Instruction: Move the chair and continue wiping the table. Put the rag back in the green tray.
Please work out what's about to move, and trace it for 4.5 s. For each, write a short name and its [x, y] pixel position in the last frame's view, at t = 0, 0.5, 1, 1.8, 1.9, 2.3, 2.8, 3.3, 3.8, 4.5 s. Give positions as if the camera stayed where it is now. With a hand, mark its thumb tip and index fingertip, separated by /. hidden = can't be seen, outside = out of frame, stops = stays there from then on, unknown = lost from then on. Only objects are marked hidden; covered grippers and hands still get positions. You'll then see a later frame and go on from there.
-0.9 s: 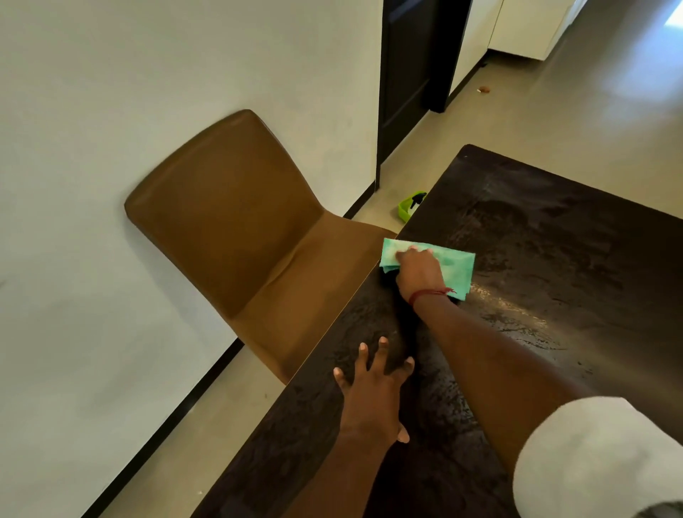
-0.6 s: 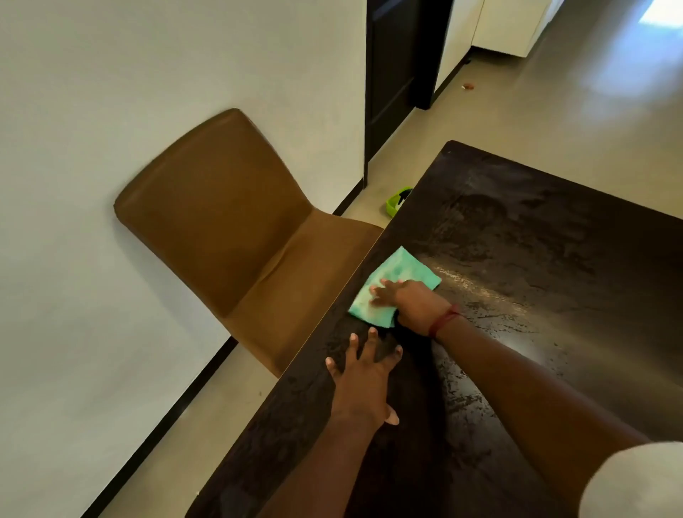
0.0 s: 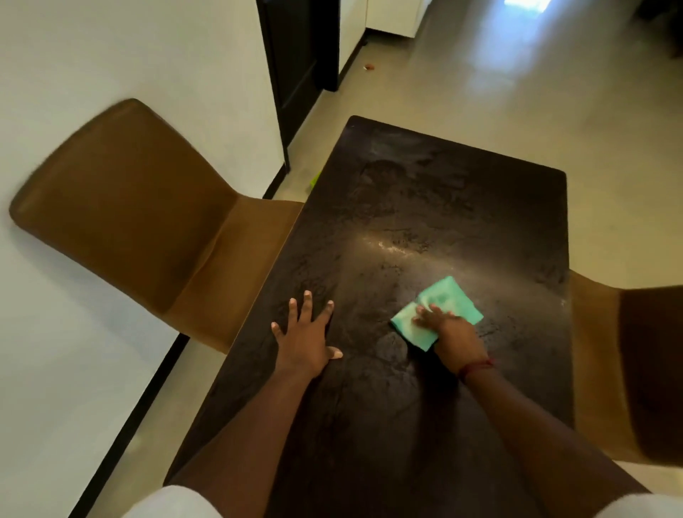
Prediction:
teal cleaning rag: [437, 311] [463, 414] [425, 514] outside outside outside outside outside outside outside
left hand: [339, 351]/[330, 297] [330, 399]/[328, 355] [325, 429]/[325, 382] outside outside outside outside outside outside outside
right hand: [441, 340]/[413, 314] [464, 450]/[434, 408] outside outside outside outside outside outside outside outside

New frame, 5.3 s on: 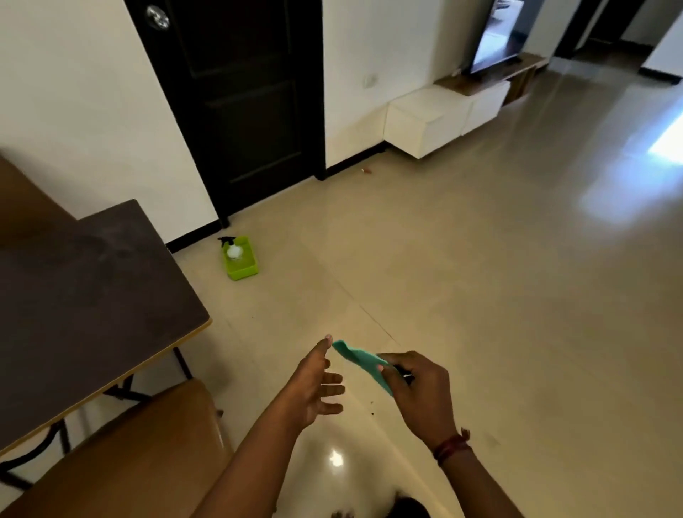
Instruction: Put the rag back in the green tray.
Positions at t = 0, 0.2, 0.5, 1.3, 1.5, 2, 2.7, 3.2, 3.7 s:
teal cleaning rag: [368, 363] [345, 309] [330, 246] [252, 186] [240, 190] [219, 205] [238, 255] [240, 262] [244, 269]
left hand: [332, 339]/[337, 366] [336, 288]/[345, 307] [316, 239]/[316, 245] [237, 186]/[236, 188] [222, 193]/[219, 200] [206, 211]/[208, 209] [229, 258]/[226, 258] [231, 266]/[229, 264] [233, 274]/[235, 272]
right hand: [383, 365]/[376, 357] [358, 319]/[352, 307] [351, 244]/[350, 244] [269, 173]/[270, 174] [253, 179]/[255, 179] [232, 199]/[232, 195] [245, 249]/[246, 249] [249, 260]/[247, 257] [255, 267]/[251, 268]

